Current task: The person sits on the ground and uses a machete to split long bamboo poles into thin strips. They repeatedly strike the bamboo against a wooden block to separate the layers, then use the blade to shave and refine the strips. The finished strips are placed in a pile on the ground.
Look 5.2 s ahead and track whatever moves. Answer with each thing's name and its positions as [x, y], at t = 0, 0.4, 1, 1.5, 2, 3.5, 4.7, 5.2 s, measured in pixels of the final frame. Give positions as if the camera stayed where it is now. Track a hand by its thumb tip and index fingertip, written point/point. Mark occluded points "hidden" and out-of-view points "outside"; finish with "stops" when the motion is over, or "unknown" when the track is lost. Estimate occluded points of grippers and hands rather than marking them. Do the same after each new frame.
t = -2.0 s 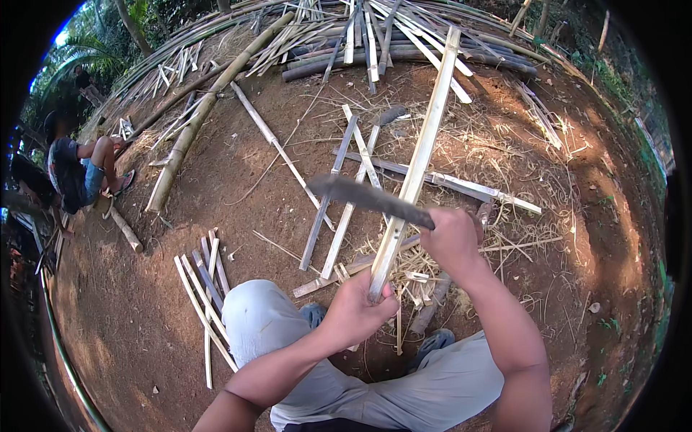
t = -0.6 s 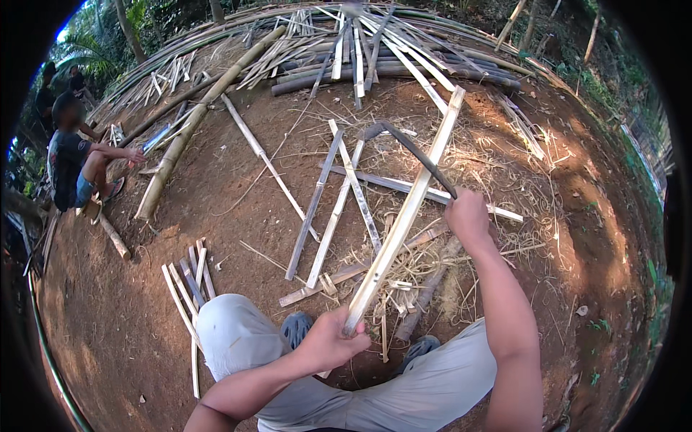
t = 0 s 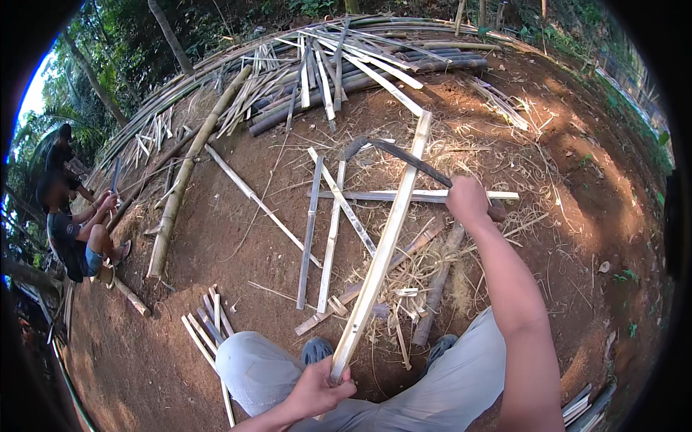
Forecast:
machete with curved wooden handle: [430, 172] [450, 173] [372, 205] [367, 217] [378, 202] [371, 212] [437, 180] [427, 184]
bamboo strip with pale inside and dark skin: [389, 238] [408, 252] [353, 185] [376, 191] [362, 194] [354, 252] [386, 258] [374, 246]
left hand: [356, 386]/[346, 381] [334, 425]/[328, 423] [345, 272]/[352, 273] [375, 282]/[368, 297] [358, 288]/[352, 302] [334, 390]/[332, 397] [325, 401]/[334, 400] [380, 281]/[371, 297]
right hand: [455, 187]/[451, 187] [458, 197]/[457, 195] [394, 224]/[401, 227] [394, 231]/[398, 232] [403, 210]/[400, 213] [398, 223]/[396, 225] [403, 191]/[419, 207] [407, 188]/[387, 214]

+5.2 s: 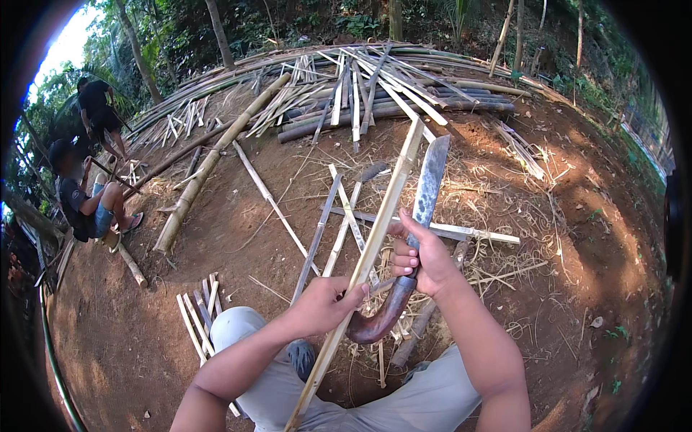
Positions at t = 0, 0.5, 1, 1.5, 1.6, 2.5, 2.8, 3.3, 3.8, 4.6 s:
machete with curved wooden handle: [423, 211] [410, 295] [418, 247] [438, 250] [440, 252] [409, 240] [424, 232] [423, 241] [381, 248] [413, 220]
bamboo strip with pale inside and dark skin: [368, 257] [318, 247] [323, 253] [322, 258] [321, 256] [340, 255] [332, 248] [349, 247] [351, 266] [382, 296]
left hand: [366, 288]/[356, 302] [331, 229]/[332, 240] [338, 225]/[336, 240] [338, 226]/[330, 244] [337, 226]/[331, 243] [367, 244]/[362, 256] [325, 207]/[351, 236] [348, 235]/[354, 253] [348, 259]/[359, 278] [378, 274]/[391, 295]
right hand: [404, 212]/[384, 231] [408, 286]/[406, 290] [421, 258]/[413, 258] [431, 262]/[430, 259] [428, 271]/[430, 269] [389, 268]/[391, 261] [416, 246]/[411, 247] [415, 257]/[417, 242] [396, 288]/[397, 285] [391, 240]/[404, 253]

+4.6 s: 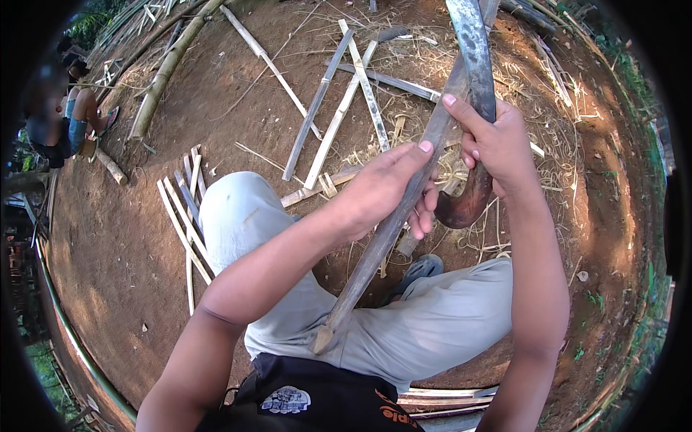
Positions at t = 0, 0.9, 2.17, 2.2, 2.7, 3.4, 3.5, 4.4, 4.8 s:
machete with curved wooden handle: [480, 81] [447, 107] [411, 127] [427, 106] [564, 83] [372, 188] [367, 195] [552, 103] [579, 110]
bamboo strip with pale inside and dark skin: [422, 173] [443, 79] [440, 79] [446, 80] [500, 137] [418, 95] [420, 100] [472, 153] [487, 143]
left hand: [424, 140]/[433, 173] [422, 108]/[438, 142] [391, 171]/[394, 193] [392, 173]/[393, 197] [397, 243]/[393, 256] [394, 192]/[384, 193] [387, 199]/[381, 201] [378, 255]/[362, 243] [381, 245]/[366, 233]
right hand: [447, 97]/[459, 120] [451, 156]/[461, 160] [461, 139]/[467, 144] [468, 136]/[473, 141] [546, 111]/[543, 118] [429, 195]/[431, 196] [427, 195]/[430, 199] [542, 134]/[540, 137] [557, 110]/[544, 112]

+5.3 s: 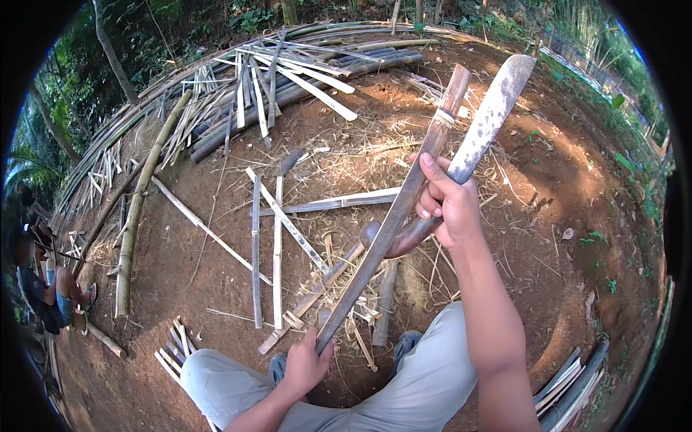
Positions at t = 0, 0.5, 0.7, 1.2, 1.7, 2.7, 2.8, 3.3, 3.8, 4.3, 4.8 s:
machete with curved wooden handle: [465, 162] [457, 167] [402, 168] [432, 178] [434, 188] [255, 231] [252, 237] [247, 274] [223, 304] [214, 312] [221, 317]
bamboo strip with pale inside and dark skin: [399, 214] [392, 212] [354, 231] [372, 244] [346, 246] [249, 286] [248, 291] [194, 330] [189, 336] stops
left hand: [334, 344]/[318, 340] [321, 301]/[308, 285] [184, 168]/[209, 165] [212, 342]/[210, 334] [152, 236]/[149, 240] [202, 211]/[182, 215] [205, 222]/[185, 228] [123, 273]/[116, 264] [128, 278]/[112, 271] [134, 301]/[123, 294] [133, 312]/[115, 311]
right hand: [427, 156]/[412, 162] [393, 196]/[382, 198] [352, 208]/[349, 213] [416, 148]/[409, 157] [429, 155]/[421, 159] [265, 298]/[277, 295] [261, 304]/[271, 298] [271, 322]/[258, 303] [290, 364]/[253, 322] [290, 378]/[250, 341] [295, 373]/[251, 329]

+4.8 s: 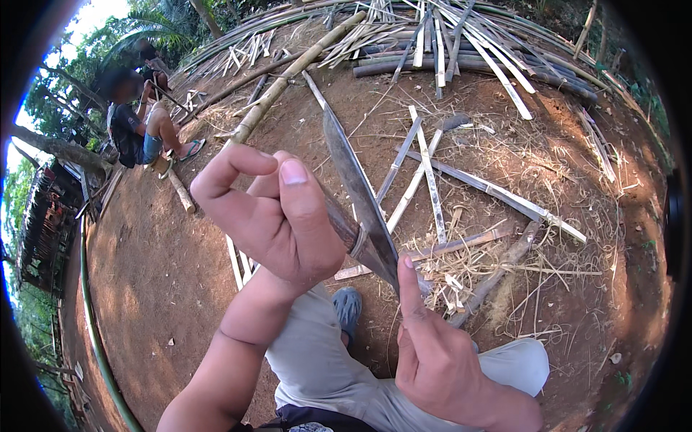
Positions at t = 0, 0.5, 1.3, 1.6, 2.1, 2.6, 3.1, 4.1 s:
machete with curved wooden handle: [377, 232] [397, 233] [413, 234] [421, 227] [380, 215] [378, 212] [386, 209] [363, 234]
bamboo strip with pale inside and dark skin: [360, 244] [349, 239] [351, 218] [380, 220] [367, 232] [363, 229] [370, 227] [411, 234]
left hand: [292, 171]/[262, 157] [272, 152]/[262, 130] [228, 126]/[265, 154] [283, 163]/[314, 178] [297, 211]/[332, 190] [304, 214]/[324, 202] [330, 227]/[335, 209] [354, 275]/[368, 240]
right hand: [411, 330]/[412, 264] [424, 326]/[429, 257] [440, 314]/[442, 257] [445, 331]/[452, 275] [433, 341]/[422, 281] [431, 334]/[426, 275] [436, 333]/[427, 271] [434, 327]/[422, 270]

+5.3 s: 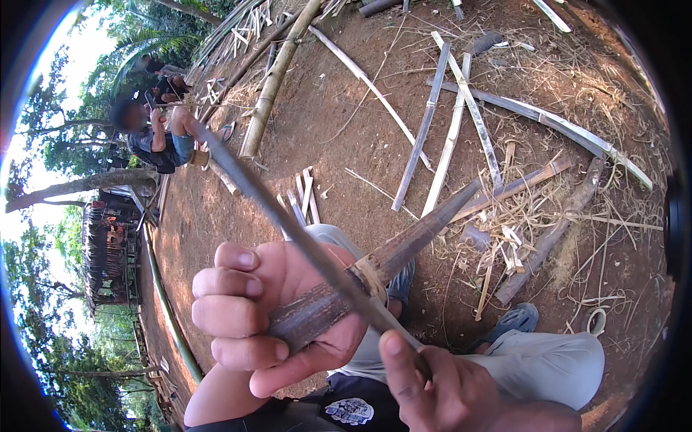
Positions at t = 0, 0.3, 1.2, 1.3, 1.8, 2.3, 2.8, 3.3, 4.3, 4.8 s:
machete with curved wooden handle: [341, 283] [333, 289] [389, 228] [343, 267] [338, 271] [345, 256] [336, 258] [343, 268] [375, 226] [344, 238]
bamboo strip with pale inside and dark skin: [384, 265] [380, 265] [379, 271] [374, 273] [369, 276] [366, 286] [365, 287] [370, 278] [343, 258] [348, 223]
left hand: [254, 400]/[278, 348] [250, 400]/[272, 353] [270, 393]/[290, 351] [259, 393]/[279, 356] [281, 388]/[284, 357] [321, 363]/[242, 417] [310, 367]/[264, 400] [271, 390]/[262, 388] [249, 343]/[188, 306] [172, 229]/[183, 210]
right hand: [413, 373]/[377, 342] [419, 372]/[389, 331] [444, 332]/[426, 274] [423, 357]/[384, 326] [425, 357]/[369, 322] [433, 348]/[400, 292] [427, 362]/[381, 322] [432, 357]/[388, 320] [451, 334]/[425, 275] [425, 347]/[405, 300]

